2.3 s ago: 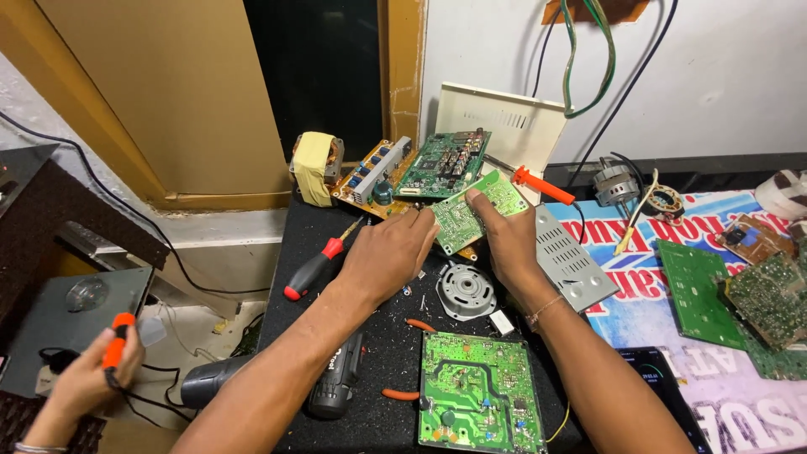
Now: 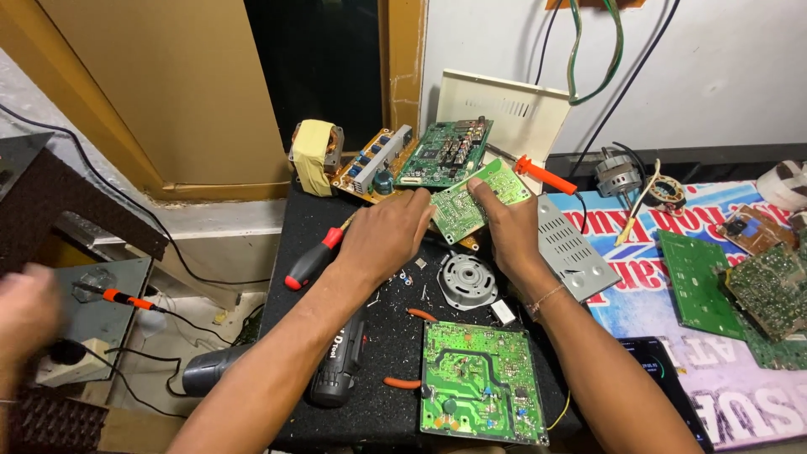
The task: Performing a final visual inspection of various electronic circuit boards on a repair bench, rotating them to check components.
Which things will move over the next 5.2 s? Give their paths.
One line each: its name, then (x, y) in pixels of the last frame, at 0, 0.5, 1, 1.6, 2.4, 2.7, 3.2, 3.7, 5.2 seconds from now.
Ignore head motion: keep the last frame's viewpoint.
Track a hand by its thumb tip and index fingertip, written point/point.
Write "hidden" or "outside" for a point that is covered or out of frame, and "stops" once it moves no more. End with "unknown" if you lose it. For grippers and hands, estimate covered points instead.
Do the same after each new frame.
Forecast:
left hand: (433, 213)/(420, 216) (434, 214)/(421, 218) (435, 215)/(424, 220) (431, 211)/(419, 217) (434, 213)/(423, 218) (434, 211)/(424, 215) (432, 211)/(421, 214) (430, 208)/(420, 213) (415, 193)/(398, 198)

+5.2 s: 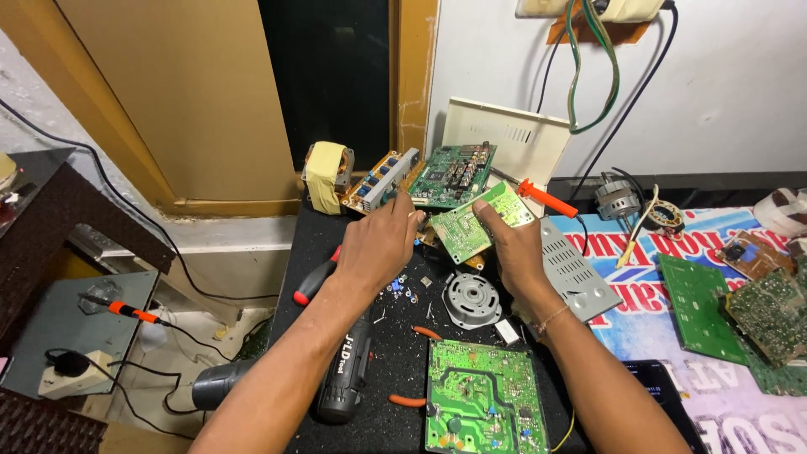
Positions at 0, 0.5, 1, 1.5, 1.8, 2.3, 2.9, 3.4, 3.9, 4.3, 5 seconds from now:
small yellow wad of tape: hidden (412, 225) (401, 217) hidden hidden hidden hidden (404, 266) (410, 255) (402, 243) (408, 254)
left hand: (423, 213)/(406, 218) (434, 227)/(414, 221) (415, 220)/(399, 214) (417, 246)/(407, 243) (417, 254)/(407, 250) (424, 257)/(405, 259) (423, 263)/(403, 262) (426, 272)/(402, 266) (427, 269)/(407, 259) (422, 244)/(401, 241) (424, 263)/(407, 251)

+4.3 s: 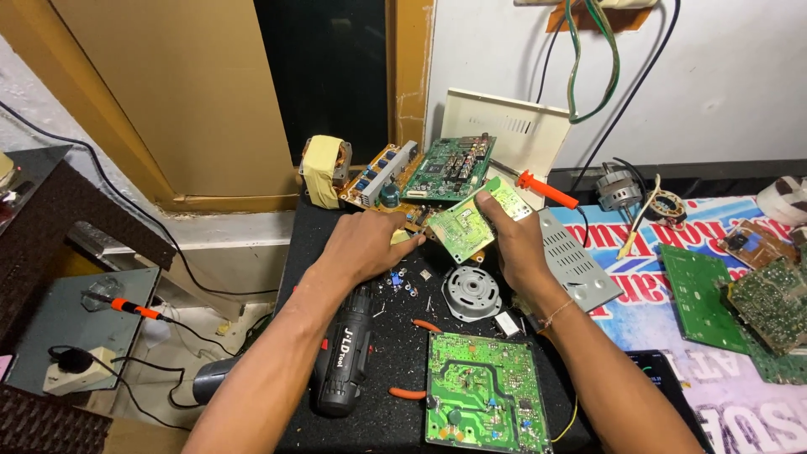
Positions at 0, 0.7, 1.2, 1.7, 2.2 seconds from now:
small yellow wad of tape: (400, 236) (406, 247) (404, 259) (391, 272) (391, 272)
left hand: (419, 237)/(398, 234) (422, 256)/(405, 244) (418, 266)/(397, 257) (358, 176)/(351, 187) (352, 181)/(361, 204)
right hand: (486, 204)/(496, 196) (474, 207)/(484, 200) (474, 208)/(482, 204) stops

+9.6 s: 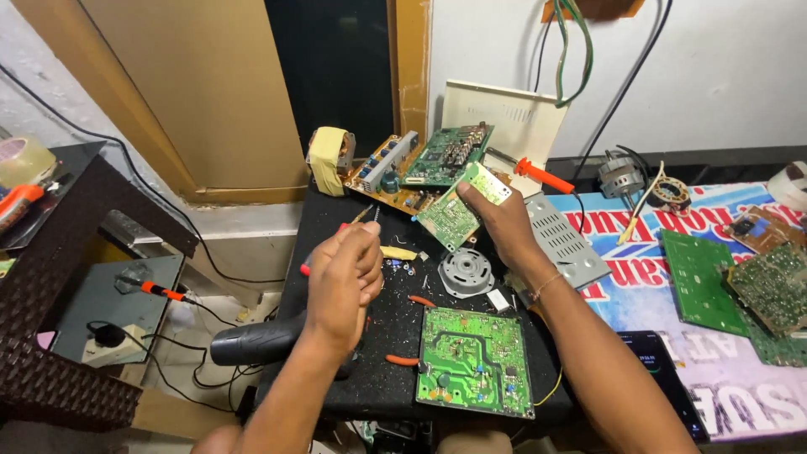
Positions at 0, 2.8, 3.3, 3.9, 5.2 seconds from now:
left hand: (376, 229)/(354, 268) (494, 369)/(451, 380) (435, 244)/(431, 214) (479, 291)/(478, 221) (452, 231)/(440, 203)

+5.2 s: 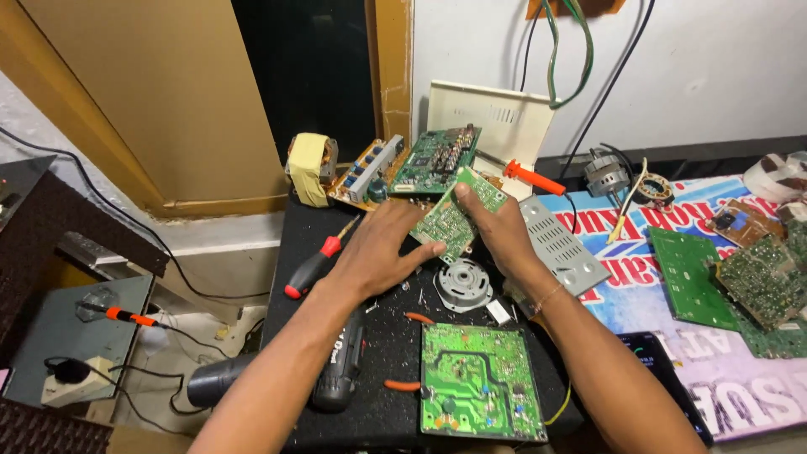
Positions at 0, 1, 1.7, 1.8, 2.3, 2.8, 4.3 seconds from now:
small light-green circuit board: (458, 214) (458, 210) (459, 212) (457, 212) (461, 215) (445, 200) (434, 201)
left hand: (445, 245)/(428, 213) (434, 84)/(421, 74) (446, 125)/(438, 125) (442, 150)/(435, 156) (451, 217)/(436, 211) (429, 193)/(431, 211) (408, 190)/(415, 201)
right hand: (462, 200)/(469, 200) (459, 197)/(468, 204) (458, 183)/(470, 195) (458, 181)/(468, 189) (477, 192)/(476, 196) (477, 176)/(469, 196) (467, 185)/(464, 203)

